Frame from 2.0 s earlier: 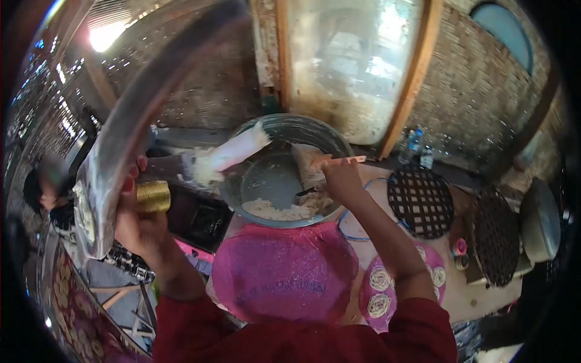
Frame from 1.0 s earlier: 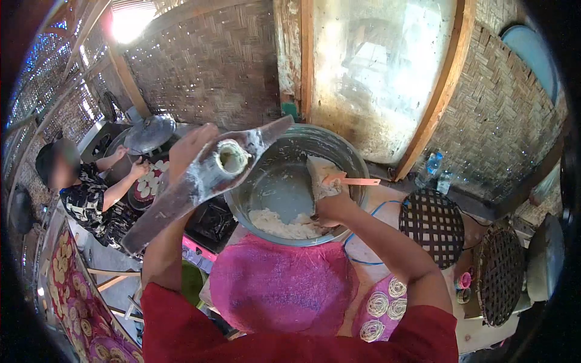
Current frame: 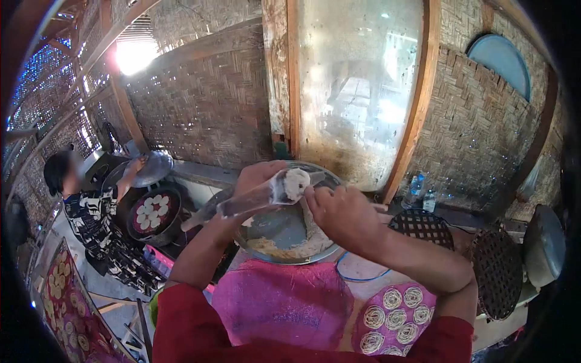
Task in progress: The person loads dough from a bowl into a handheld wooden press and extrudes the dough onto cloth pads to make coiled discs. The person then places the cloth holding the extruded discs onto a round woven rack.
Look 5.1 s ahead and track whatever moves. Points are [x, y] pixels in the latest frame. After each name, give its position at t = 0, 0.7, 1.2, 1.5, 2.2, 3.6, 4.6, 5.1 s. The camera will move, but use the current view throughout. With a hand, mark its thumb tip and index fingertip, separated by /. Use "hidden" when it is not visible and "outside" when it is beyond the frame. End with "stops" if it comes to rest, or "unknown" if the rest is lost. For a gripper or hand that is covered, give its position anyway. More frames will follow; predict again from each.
wooden dough press with brass barrel: [277, 191] [262, 158] [272, 167] [291, 179] [234, 142] [397, 340] [351, 327] [292, 324]
metal dough spatula: [313, 186] [331, 147] [337, 174] [322, 170] [301, 221] [345, 234] stops
left hand: [294, 193]/[290, 177] [270, 169]/[264, 146] [285, 169]/[279, 155] [303, 174]/[295, 157] [250, 137]/[243, 124] outside/[407, 346] [308, 361]/[297, 342] [289, 357]/[282, 352]
right hand: [325, 210]/[316, 188] [373, 177]/[361, 161] [370, 187]/[360, 171] [341, 191]/[337, 180] [327, 223]/[322, 214] outside/[437, 335] outside/[412, 334] [324, 352]/[327, 326]

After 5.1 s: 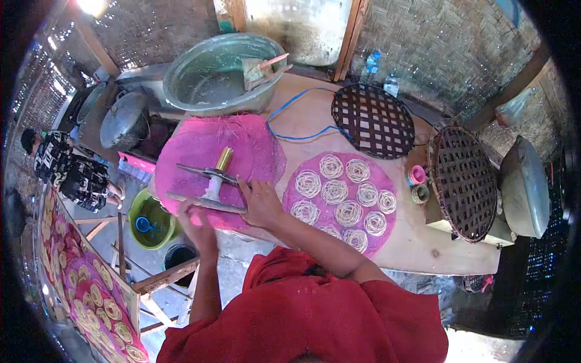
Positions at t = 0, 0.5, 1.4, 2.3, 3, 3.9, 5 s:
pink cloth with coiled dough discs: [340, 203] [340, 203] [343, 205] [377, 117] stops
small pink cup: [417, 174] [417, 174] [417, 174] [417, 174] [417, 174] [408, 175] [363, 118]
small blue cup: hidden hidden hidden hidden hidden [408, 188] [363, 194]
left hand: [200, 211]/[191, 202] [287, 240]/[292, 228] [294, 218]/[291, 219] [346, 120]/[342, 120] [340, 125]/[338, 126] [337, 202]/[340, 196] [316, 204]/[318, 198]
right hand: [244, 214]/[243, 178] [391, 169]/[396, 169] [393, 174]/[392, 173] [410, 88]/[411, 88] [408, 89]/[408, 89] [405, 166]/[406, 165] [368, 119]/[370, 119]

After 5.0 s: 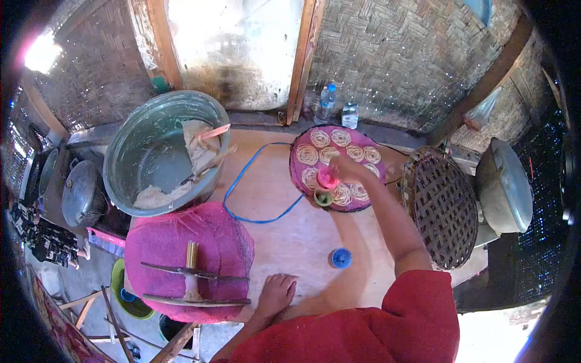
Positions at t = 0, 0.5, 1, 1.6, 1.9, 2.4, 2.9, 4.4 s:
small pink cup: [328, 176] [304, 133] [362, 139] [364, 139] [364, 139] [364, 139] [364, 139] hidden
small green cup: [323, 196] [323, 197] [323, 197] [323, 197] [323, 197] [335, 192] [358, 203] [365, 212]
small red cup: [326, 184] [302, 138] [303, 136] [303, 136] [303, 136] [303, 136] [303, 136] hidden
round brown woven rack: [441, 207] [441, 207] [441, 207] [441, 207] [441, 207] [441, 207] [441, 207] [347, 142]
right hand: [333, 176]/[335, 174] [310, 133]/[313, 132] [369, 141]/[371, 142] [371, 181]/[370, 180] [336, 204]/[337, 196] [344, 203]/[343, 199] [366, 215]/[364, 211] [360, 150]/[364, 139]

